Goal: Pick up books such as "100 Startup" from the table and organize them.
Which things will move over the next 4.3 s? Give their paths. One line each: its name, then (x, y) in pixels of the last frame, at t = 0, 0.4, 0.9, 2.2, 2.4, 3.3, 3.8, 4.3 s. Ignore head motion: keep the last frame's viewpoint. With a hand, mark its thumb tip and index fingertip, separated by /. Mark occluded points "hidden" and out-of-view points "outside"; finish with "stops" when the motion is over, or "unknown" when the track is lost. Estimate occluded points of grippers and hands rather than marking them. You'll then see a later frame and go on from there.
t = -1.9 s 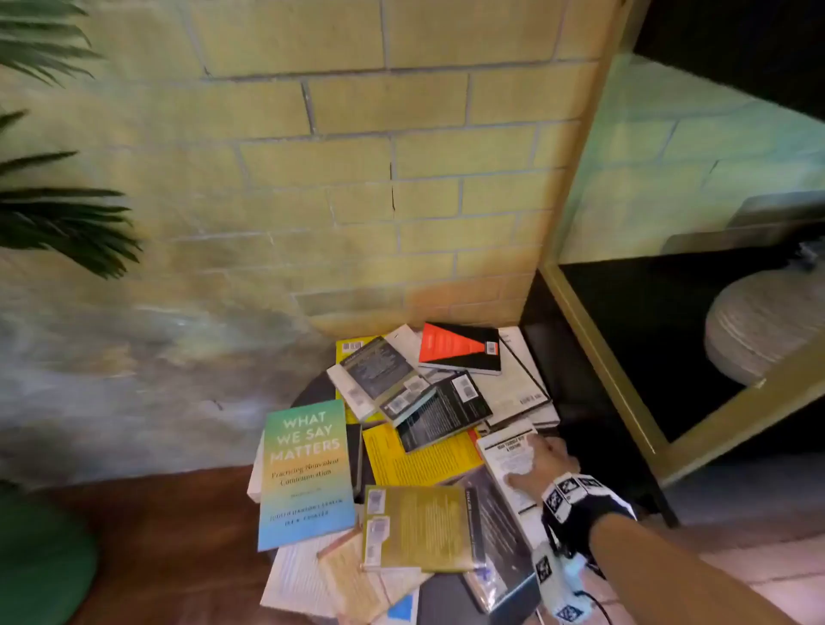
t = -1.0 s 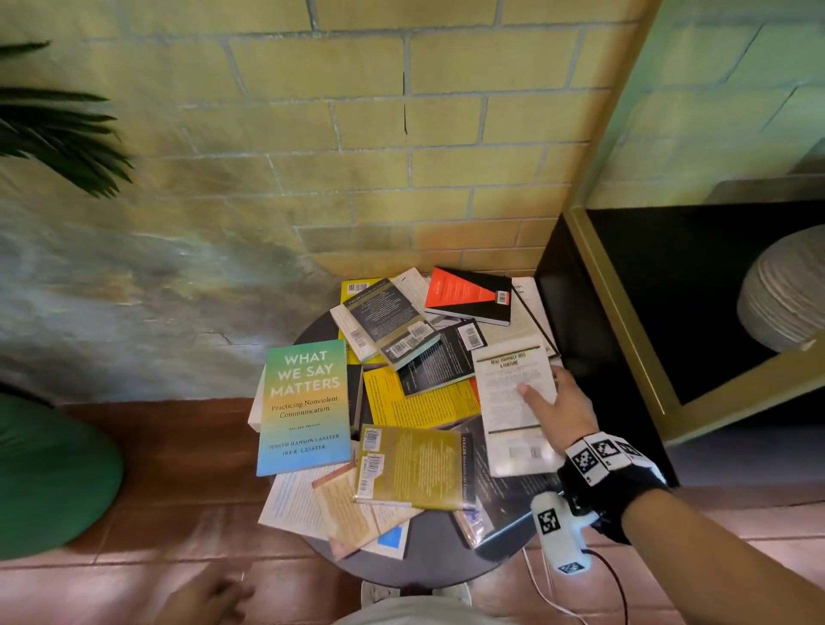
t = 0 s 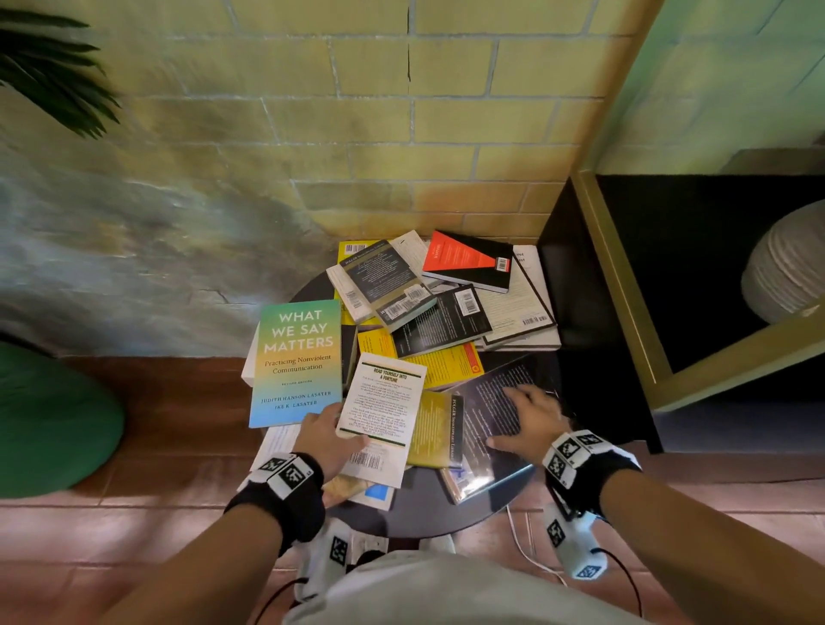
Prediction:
small white paperback with black heading bars: (380, 419) (390, 420) (366, 411) (291, 359) (292, 359) (282, 364) stops
olive-yellow plastic-wrapped book: (425, 429) (431, 433) (417, 422) (342, 362) stops
dark glossy Fuse book: (496, 428) (489, 410) stops
cream and orange book: (343, 487) hidden hidden (331, 448) (318, 452) hidden hidden hidden
black paperback with white text: (441, 322) (441, 322) (441, 322) (441, 322) (441, 322) (443, 316) (450, 322) (432, 345)
The $100 Startup book: (513, 307) (513, 307) (513, 307) (513, 307) (513, 307) (512, 304) (512, 302) (494, 305)
left hand: (365, 437)/(349, 408) (376, 439)/(363, 414) (371, 425)/(356, 407) (284, 412)/(259, 367) (286, 412)/(258, 366) (429, 343)/(426, 316) (446, 367)/(456, 315) (443, 366)/(450, 307)
right hand: (487, 439)/(506, 384) (444, 456)/(445, 389) (426, 417)/(429, 394) (384, 474)/(386, 399) (367, 476)/(375, 398) (514, 337)/(531, 324) (502, 335)/(536, 295) (506, 331)/(538, 281)

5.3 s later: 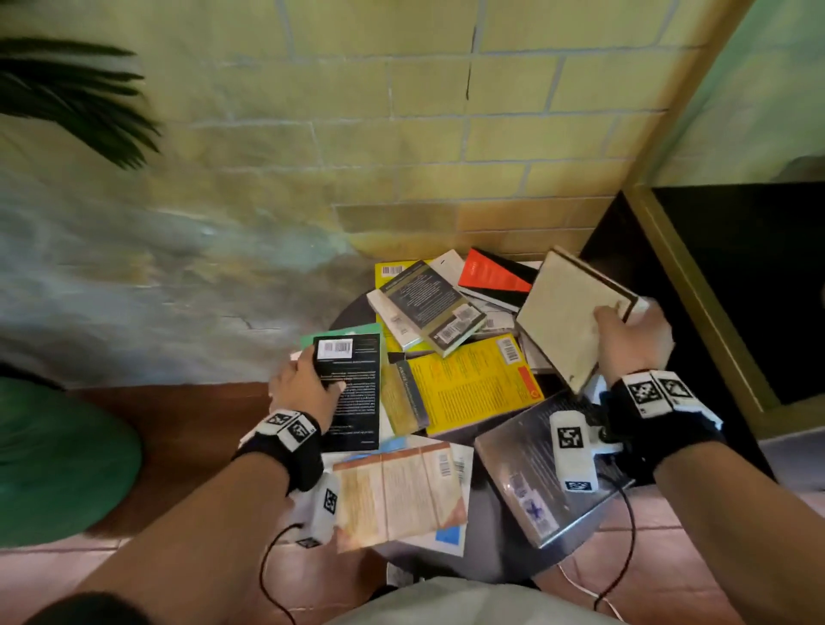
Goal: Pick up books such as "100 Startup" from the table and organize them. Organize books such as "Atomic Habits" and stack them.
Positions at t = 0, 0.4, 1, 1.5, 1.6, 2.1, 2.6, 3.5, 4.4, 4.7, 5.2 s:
black paperback with white text: (347, 390) (345, 394) (325, 446) hidden hidden hidden hidden hidden hidden hidden hidden
The $100 Startup book: (576, 318) (376, 333) (358, 391) (366, 388) stops
dark gray book with gold band and barcodes: (432, 305) (432, 305) (432, 305) (432, 305) (432, 305) (432, 305) (432, 304) (480, 371) hidden hidden hidden
Mastery book, black and gold with red back: (496, 277) (496, 277) (496, 277) (496, 277) (496, 277) (496, 277) (500, 283) (501, 281) (473, 380) stops
left hand: (340, 385)/(310, 351) (321, 330)/(320, 351) (341, 392)/(316, 363) (350, 377)/(340, 377) (348, 375)/(339, 371) (393, 317)/(382, 289) (466, 329)/(419, 337) (477, 409)/(479, 408) (488, 385)/(457, 373) (498, 383)/(482, 351) (501, 390)/(479, 355)
right hand: (604, 305)/(616, 301) (412, 370)/(385, 339) (362, 446)/(363, 379) (369, 416)/(414, 372) (364, 417)/(410, 373) (485, 325)/(497, 314) (519, 323)/(529, 280) (531, 296)/(525, 283) (508, 385)/(508, 377) (583, 356)/(581, 356) (576, 328)/(573, 334)

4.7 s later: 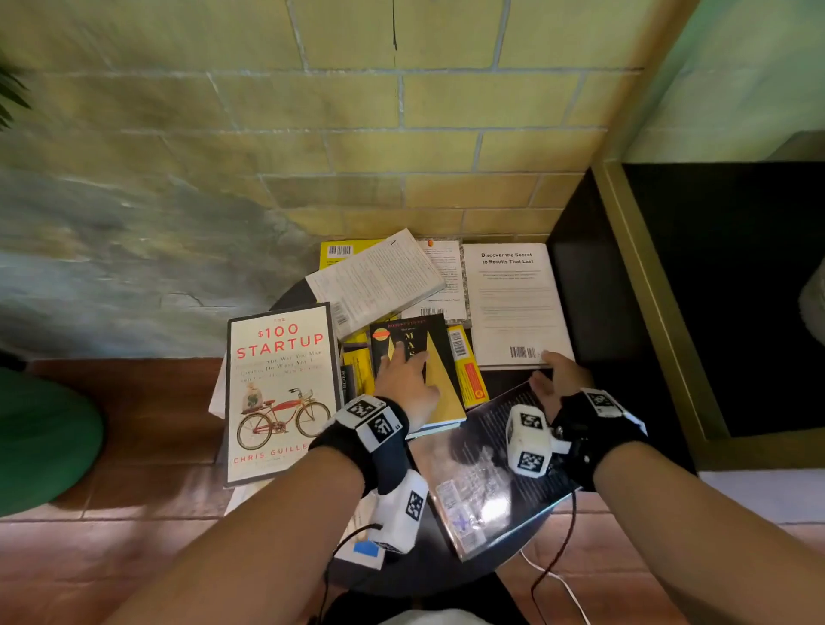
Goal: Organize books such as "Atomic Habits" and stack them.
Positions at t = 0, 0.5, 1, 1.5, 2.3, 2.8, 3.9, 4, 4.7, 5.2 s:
white Atomic Habits book: (516, 304) (520, 295) (518, 289) (517, 294) (535, 282) (529, 321) (519, 320) stops
left hand: (433, 385)/(422, 347) (437, 393)/(420, 351) (434, 396)/(419, 355) (434, 400)/(420, 357) (431, 403)/(421, 355) (429, 406)/(420, 358) (438, 403)/(419, 355) (439, 402)/(419, 353) (433, 394)/(411, 347) (430, 395)/(409, 348)
right hand: (536, 355)/(534, 353) (532, 322)/(527, 329) (530, 345)/(528, 351) (523, 338)/(531, 342) (528, 303)/(528, 304) (532, 363)/(506, 318) (532, 375)/(498, 332) (531, 375)/(497, 332) (520, 380)/(495, 331) (501, 389)/(472, 332)

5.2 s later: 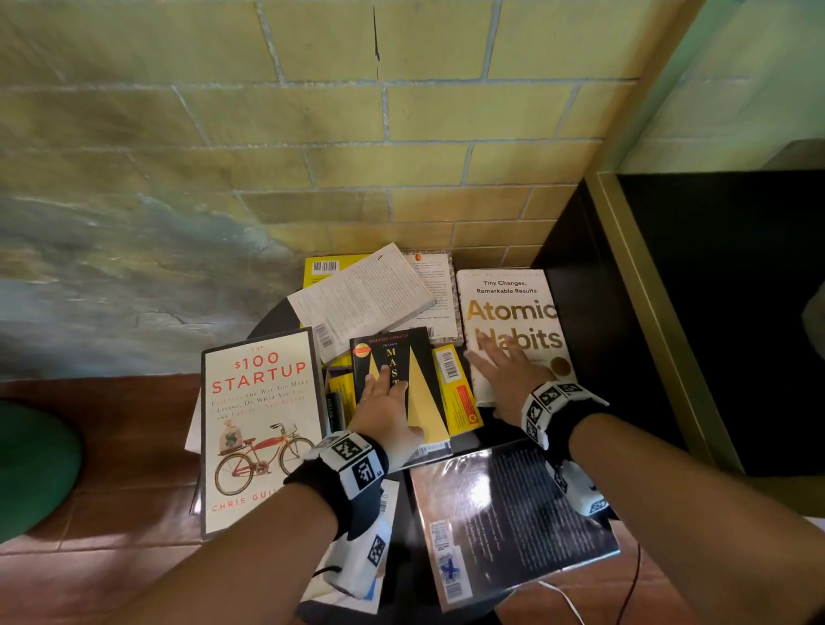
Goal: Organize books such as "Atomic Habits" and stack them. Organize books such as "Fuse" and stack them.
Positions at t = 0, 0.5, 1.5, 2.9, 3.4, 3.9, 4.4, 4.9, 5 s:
dark glossy Fuse book: (508, 522) (508, 522) (493, 516) (503, 550) (447, 521) (450, 454) (506, 409) (523, 337) (519, 337)
left hand: (423, 423)/(400, 371) (415, 422)/(396, 372) (430, 505)/(435, 479) outside/(478, 491) (437, 518)/(411, 456) (389, 423)/(384, 392) (465, 445)/(465, 441) (490, 379)/(492, 372) (483, 378)/(490, 367)
right hand: (498, 410)/(465, 350) (473, 422)/(456, 369) (509, 501)/(553, 449) (525, 483)/(545, 399) (492, 439)/(507, 383) (478, 478)/(480, 431) (543, 408)/(555, 414) (559, 335)/(579, 325) (557, 337)/(578, 320)

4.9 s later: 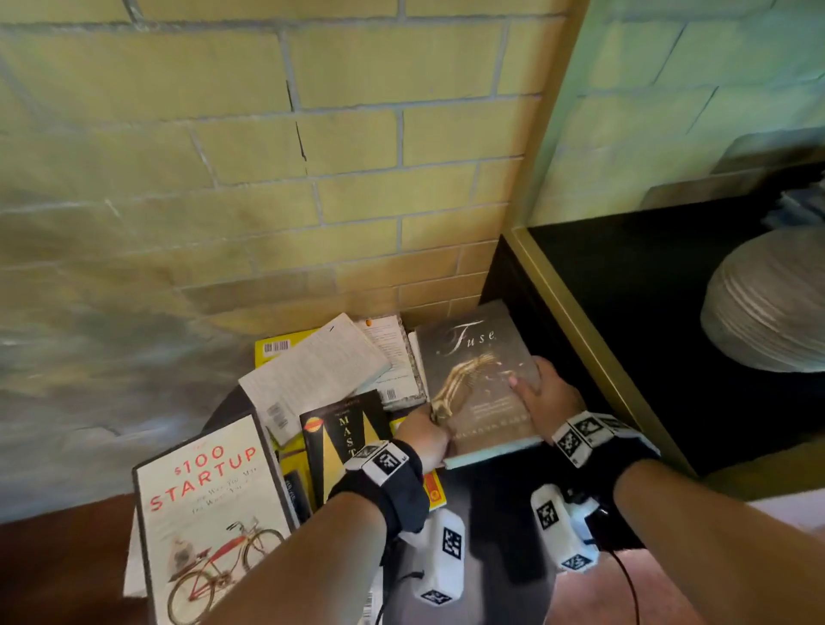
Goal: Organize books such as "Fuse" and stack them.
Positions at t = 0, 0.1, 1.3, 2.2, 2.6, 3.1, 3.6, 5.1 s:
dark glossy Fuse book: (480, 383) (476, 384) (477, 381) (505, 496) (503, 541) (507, 541) (512, 544) (515, 523)
white Atomic Habits book: hidden hidden (418, 367) (440, 452) (444, 482) hidden hidden hidden
left hand: (456, 430)/(457, 423) (450, 431)/(455, 418) (464, 456)/(440, 379) (503, 568)/(461, 475) (473, 601)/(446, 507) (462, 613)/(449, 599) (463, 607)/(451, 600) (400, 556)/(404, 525)
right hand: (510, 375)/(526, 362) (509, 377)/(524, 358) (436, 368)/(444, 321) (462, 471)/(479, 408) (464, 500)/(488, 413) (527, 577)/(554, 529) (531, 577)/(556, 528) (485, 545)/(469, 493)

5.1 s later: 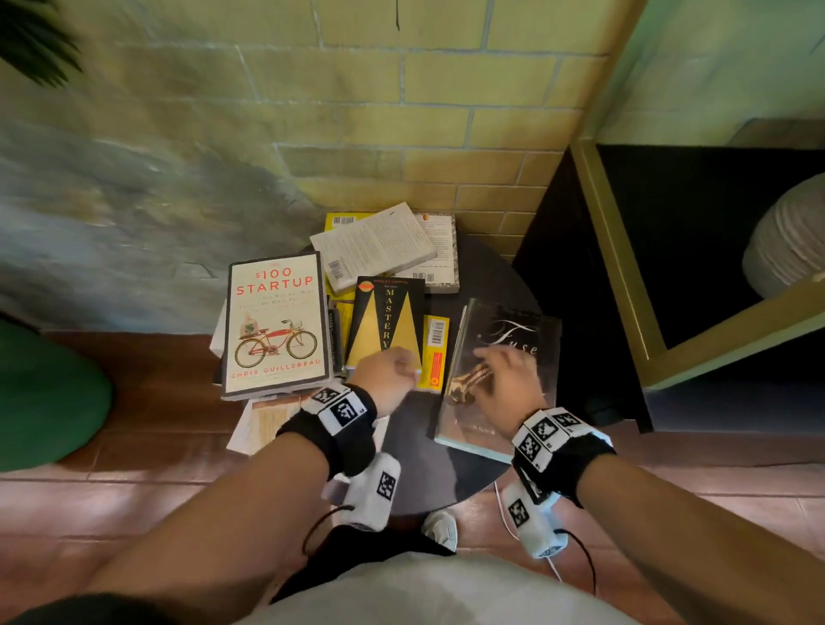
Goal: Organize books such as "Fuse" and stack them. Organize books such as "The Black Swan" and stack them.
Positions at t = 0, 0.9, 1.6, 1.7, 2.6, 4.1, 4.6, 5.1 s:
The $100 Startup book: (275, 322) (277, 322) (422, 326) (457, 346) (501, 379) (500, 381) (494, 386) (494, 386)
left hand: (408, 373)/(416, 359) (248, 354)/(240, 348) (372, 349)/(379, 329) (407, 369)/(414, 348) (459, 396)/(456, 370) (464, 397)/(459, 377) (411, 314)/(411, 303) (332, 232)/(326, 232)
right hand: (475, 386)/(473, 351) (290, 354)/(311, 330) (432, 341)/(449, 332) (466, 361)/(481, 352) (525, 404)/(550, 374) (523, 407)/(559, 363) (460, 309)/(470, 281) (406, 254)/(428, 245)

